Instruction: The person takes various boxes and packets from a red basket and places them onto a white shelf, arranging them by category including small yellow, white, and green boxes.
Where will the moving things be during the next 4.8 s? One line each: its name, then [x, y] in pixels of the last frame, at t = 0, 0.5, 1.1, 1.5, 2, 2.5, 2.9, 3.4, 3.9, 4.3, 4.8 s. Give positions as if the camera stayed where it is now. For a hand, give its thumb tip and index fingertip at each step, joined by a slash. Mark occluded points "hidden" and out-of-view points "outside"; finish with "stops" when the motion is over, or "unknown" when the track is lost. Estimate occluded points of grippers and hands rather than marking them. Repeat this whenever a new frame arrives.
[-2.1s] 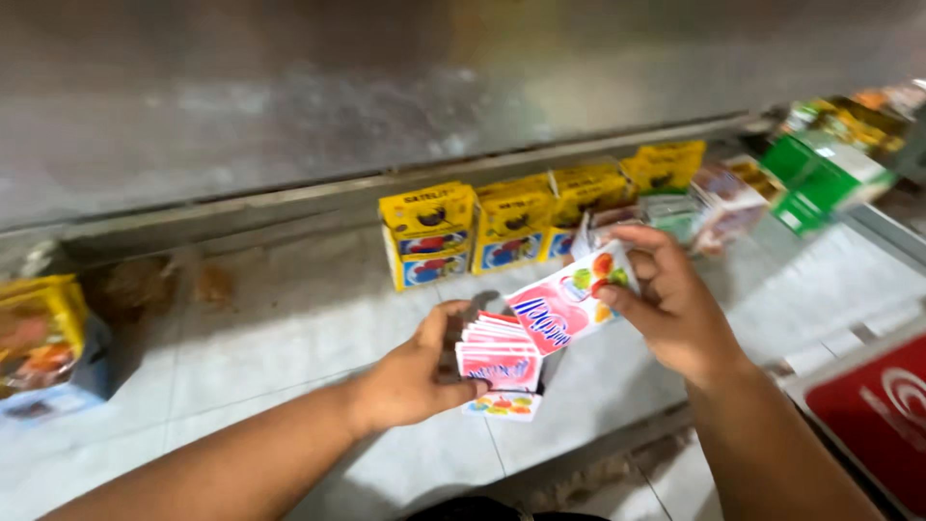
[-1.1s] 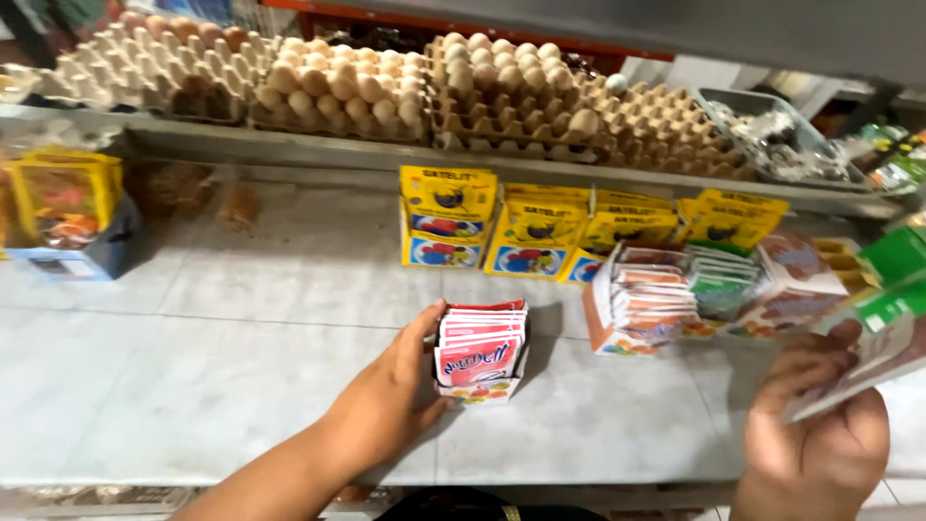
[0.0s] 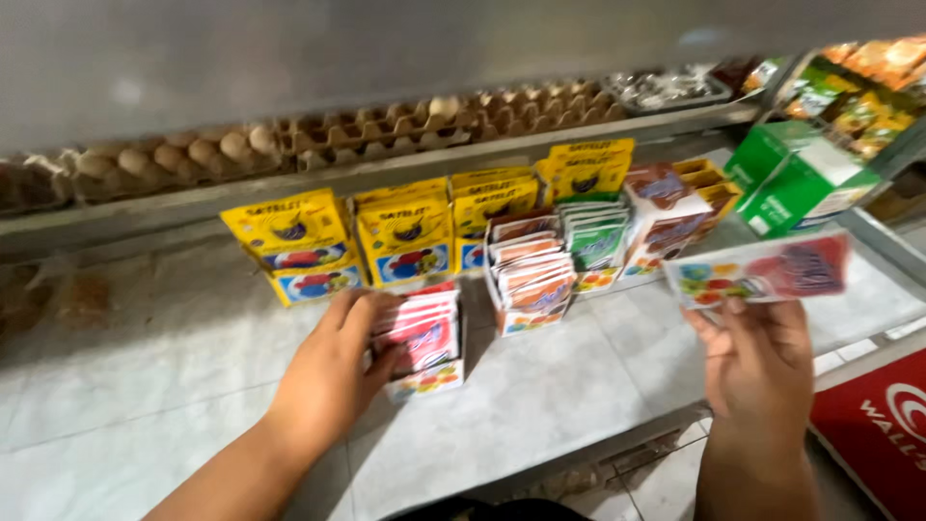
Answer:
pink Nutrijell display box: [420, 342] [420, 349] [423, 342] [421, 329] [438, 286] [439, 270] [438, 275] [437, 269] [487, 270] stops
pink Nutrijell sachet: [760, 271] [449, 327] [423, 356] [433, 345] [440, 286] [440, 286] [433, 287] [423, 275] hidden hidden hidden
left hand: [403, 355]/[393, 305] [401, 346]/[396, 292] [405, 350]/[398, 296] [423, 395]/[386, 289] [431, 331]/[391, 253] [436, 313]/[398, 247] [436, 290]/[409, 274] [441, 290]/[421, 276] [474, 434]/[456, 409] outside outside
right hand: [734, 302]/[749, 271] [478, 339]/[476, 322] [453, 351]/[455, 324] [472, 352]/[473, 314] [521, 397]/[517, 346] [496, 512]/[500, 440] [461, 309]/[466, 255] [447, 275]/[445, 246] outside/[469, 474] outside outside

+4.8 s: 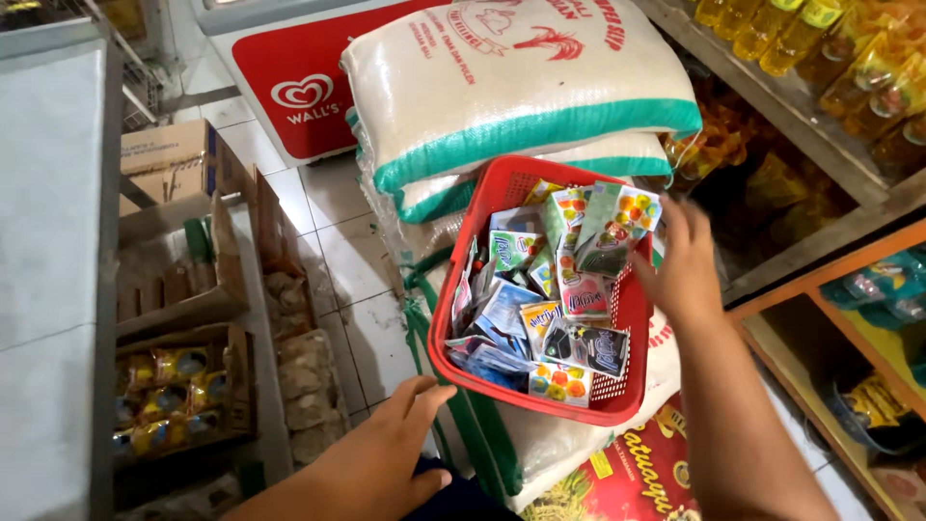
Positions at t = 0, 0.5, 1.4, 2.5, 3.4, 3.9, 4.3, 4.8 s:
green Nutrijell display box: [618, 229] [609, 257] [329, 499] outside outside stops
light green and pink Nutrijell box: [569, 220] [569, 220] [569, 220] [569, 220] [569, 220] [569, 220] [569, 220] [569, 190]
left hand: [445, 480]/[450, 387] [408, 496]/[411, 397] outside/[246, 469] outside outside outside [248, 478]/[199, 415] [184, 497]/[207, 463]
right hand: [632, 255]/[666, 199] [621, 243]/[639, 205] [372, 401]/[346, 380] outside outside [470, 262]/[440, 191] [538, 326]/[528, 279] [545, 229]/[590, 165]

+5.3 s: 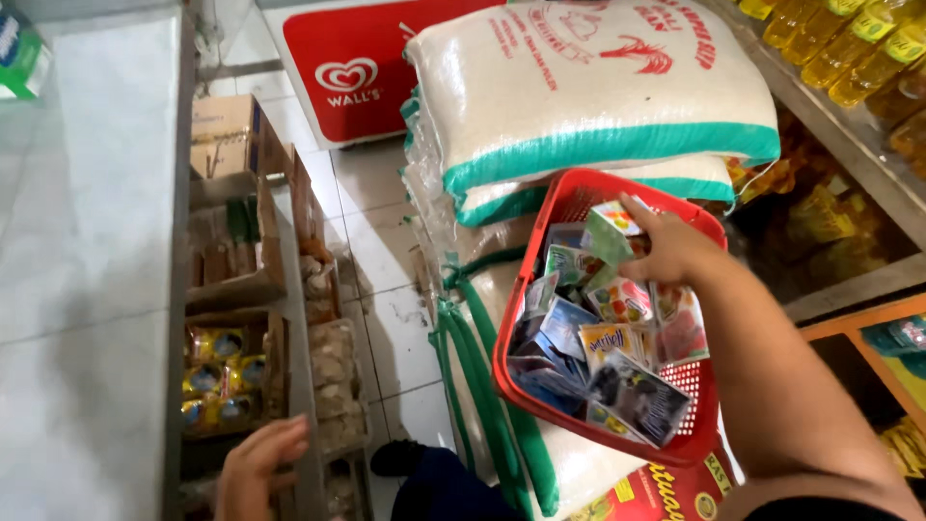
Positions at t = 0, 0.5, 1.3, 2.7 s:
light green and pink Nutrijell box: [615, 234] [523, 253] [377, 429] outside
left hand: [303, 480]/[300, 428] [380, 487]/[341, 391] [435, 479]/[389, 371] outside
right hand: [622, 274]/[626, 194] [594, 305]/[538, 194] [513, 439]/[465, 302] [248, 487]/outside

